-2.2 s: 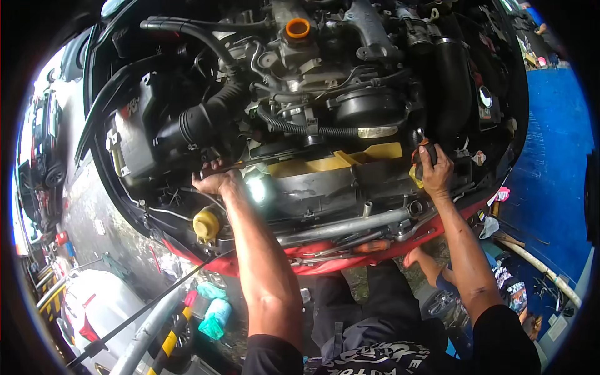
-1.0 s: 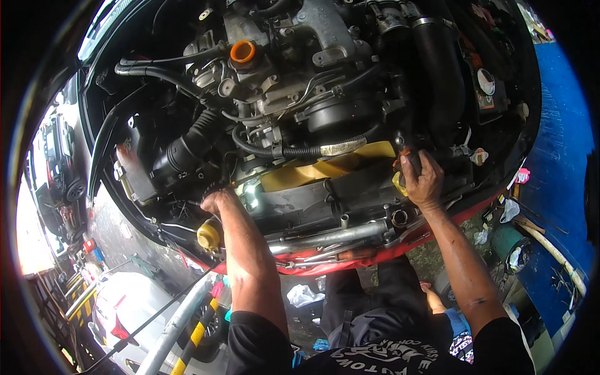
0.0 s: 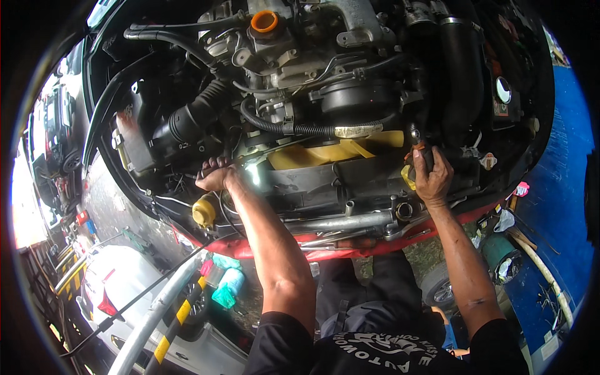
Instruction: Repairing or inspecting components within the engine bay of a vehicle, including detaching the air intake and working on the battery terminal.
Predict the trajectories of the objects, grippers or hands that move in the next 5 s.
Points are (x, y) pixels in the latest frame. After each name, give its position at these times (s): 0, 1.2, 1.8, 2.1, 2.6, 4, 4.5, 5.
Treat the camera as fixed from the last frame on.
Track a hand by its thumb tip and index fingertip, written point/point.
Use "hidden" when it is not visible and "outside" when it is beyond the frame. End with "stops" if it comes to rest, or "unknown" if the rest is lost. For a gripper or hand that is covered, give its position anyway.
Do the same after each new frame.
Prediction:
long wooden-handled screwdriver: (262, 154) (264, 178) (252, 179) (273, 161) hidden hidden hidden (186, 292)
orange and black cordless impact wrench: (419, 160) (426, 156) (425, 154) (426, 155) (418, 156) (348, 138) (355, 142) (352, 138)
left hand: (196, 172)/(206, 167) (185, 187)/(231, 186) (185, 209)/(222, 214) (229, 162)/(256, 167) (230, 143)/(252, 141) (245, 136)/(270, 142) (243, 147)/(267, 149) (146, 307)/(163, 297)
right hand: (416, 150)/(424, 147) (423, 146)/(425, 143) (425, 144)/(431, 144) (424, 144)/(431, 141) (413, 146)/(417, 143) (338, 136)/(338, 129) (342, 142)/(343, 136) (339, 143)/(355, 132)

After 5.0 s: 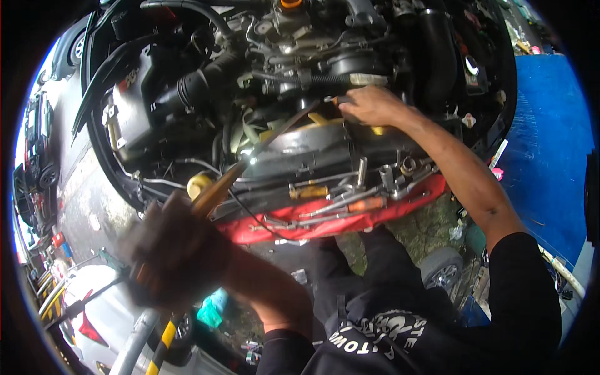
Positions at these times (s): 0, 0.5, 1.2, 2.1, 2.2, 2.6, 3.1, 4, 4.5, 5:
long wooden-handled screwdriver: (239, 169) (309, 218) (274, 217) (269, 196) (271, 194) (302, 183) (306, 188) stops
orange and black cordless impact wrench: (352, 107) (438, 178) (420, 205) (415, 204) (414, 203) (394, 201) (367, 188) (481, 145) (485, 150) (488, 149)
black flashlight: (246, 165) (246, 165) (246, 165) (246, 165) (246, 165) (246, 165) (246, 165) (233, 164) (246, 137) (278, 130)
left hand: (136, 267)/(165, 249) (203, 239)/(221, 242) (175, 248)/(193, 238) (177, 227)/(184, 219) (182, 217)/(192, 209) (224, 193)/(232, 184) (269, 189)/(257, 184) (227, 171)/(224, 160) (238, 156)/(235, 143) (268, 154)/(274, 128)
right hand: (343, 109)/(354, 104) (436, 164)/(435, 160) (417, 194)/(415, 189) (410, 195)/(410, 190) (409, 194)/(409, 190) (393, 202)/(396, 189) (367, 196)/(367, 169) (479, 140)/(487, 138) (482, 144)/(487, 139) (483, 146)/(487, 140)

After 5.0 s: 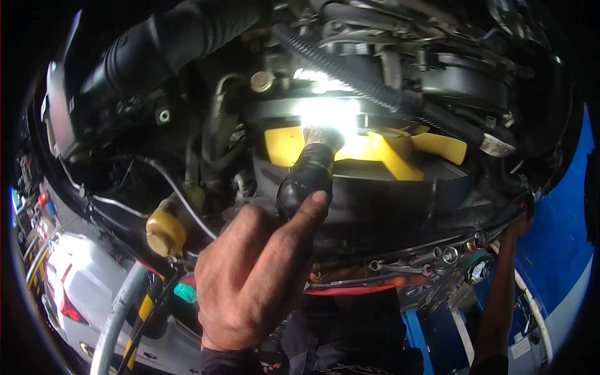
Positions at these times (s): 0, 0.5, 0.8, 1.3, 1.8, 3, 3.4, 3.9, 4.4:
black flashlight: (311, 169) (432, 157) (438, 160) (429, 145) (230, 158) (246, 169) (224, 177) (243, 176) (404, 171)
left hand: (290, 233)/(317, 193) (429, 218)/(468, 183) (435, 209)/(472, 186) (430, 198)/(465, 167) (214, 235)/(217, 201) (239, 214)/(233, 197) (222, 213)/(215, 190) (237, 227)/(234, 201) (411, 236)/(460, 216)

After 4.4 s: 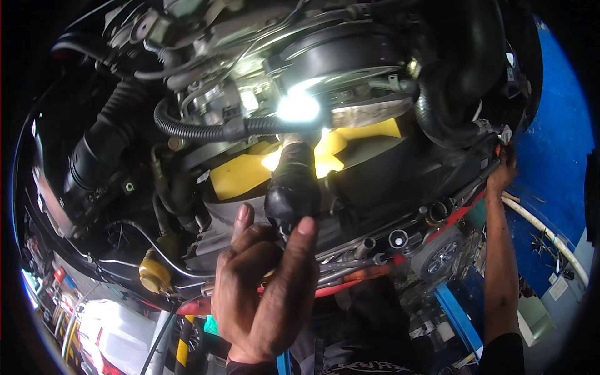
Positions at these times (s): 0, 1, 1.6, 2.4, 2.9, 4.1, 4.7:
orange and black cordless impact wrench: (502, 153) (504, 146) (501, 147) (493, 146) (494, 149) (495, 150) (502, 165)
black flashlight: (293, 178) (137, 262) (151, 229) stops
left hand: (289, 241)/(306, 216) (134, 293)/(123, 282) (204, 223)/(202, 212) (292, 159)/(284, 154) (231, 159)/(249, 127) (232, 141)/(245, 122) (531, 285)/(546, 273)
right hand: (504, 147)/(507, 141) (504, 143)/(506, 136) (502, 142)/(507, 141) (494, 145)/(502, 141) (493, 144)/(504, 139) (496, 148)/(505, 141) (489, 147)/(495, 135)

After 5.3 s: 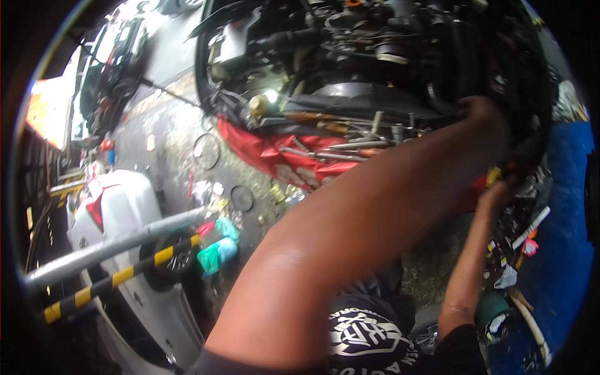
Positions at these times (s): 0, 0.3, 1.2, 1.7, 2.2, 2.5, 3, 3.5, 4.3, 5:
orange and black cordless impact wrench: (502, 172) (436, 147) hidden hidden (414, 121) stops
black flashlight: (267, 99) (267, 99) (267, 99) (267, 99) (267, 99) (267, 99) (267, 99) (260, 106) (238, 102) (267, 157)
black plastic air intake duct: (220, 14) (220, 14) (220, 14) (233, 6) outside (317, 114) (358, 115) (392, 100) (380, 103) (377, 100)
left hand: (479, 167)/(482, 153) (323, 217)/(325, 209) (241, 102)/(220, 111) (244, 103)/(224, 111) (219, 116)/(217, 116) (221, 166)/(251, 138) (324, 125)/(324, 116) (254, 97)/(251, 110) (215, 108)/(229, 105) (249, 165)/(248, 152)
right hand: (513, 169)/(515, 165) (423, 150)/(438, 127) (204, 28)/(216, 37) (199, 2)/(199, 3) (267, 18)/(251, 39) (408, 212)/(391, 187) (406, 215)/(427, 188) (409, 201)/(413, 196) (404, 199)/(405, 195) (403, 189)/(418, 177)

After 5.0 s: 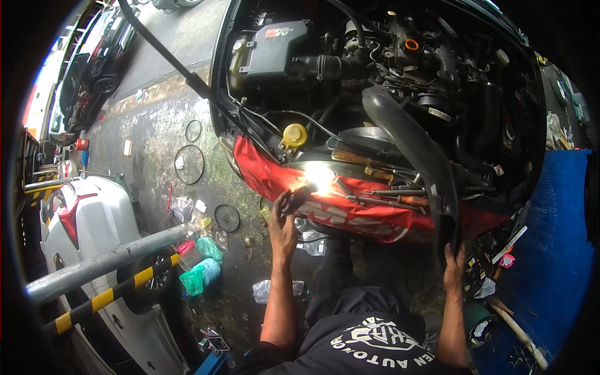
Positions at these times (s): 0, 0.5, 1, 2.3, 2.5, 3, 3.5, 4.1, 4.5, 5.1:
black flashlight: (302, 195) (372, 179) (480, 150) (471, 150) stops
black plastic air intake duct: (420, 150) (405, 112) (527, 142) (347, 111) (341, 106) (343, 101) (343, 107) stops
left hand: (291, 208)/(288, 191) (367, 204)/(359, 178) (480, 170)/(480, 143) (267, 123)/(264, 109) (270, 118)/(269, 104) (269, 117)/(272, 110) (270, 116)/(271, 108) (271, 111)/(274, 100) (273, 108)/(280, 95) (273, 109)/(287, 97)
right hand: (449, 240)/(454, 227) (447, 209)/(463, 185) (503, 262)/(515, 251) (389, 145)/(393, 121) (371, 129)/(367, 101) (384, 126)/(363, 96) (387, 133)/(368, 101) (396, 127)/(379, 98) stops

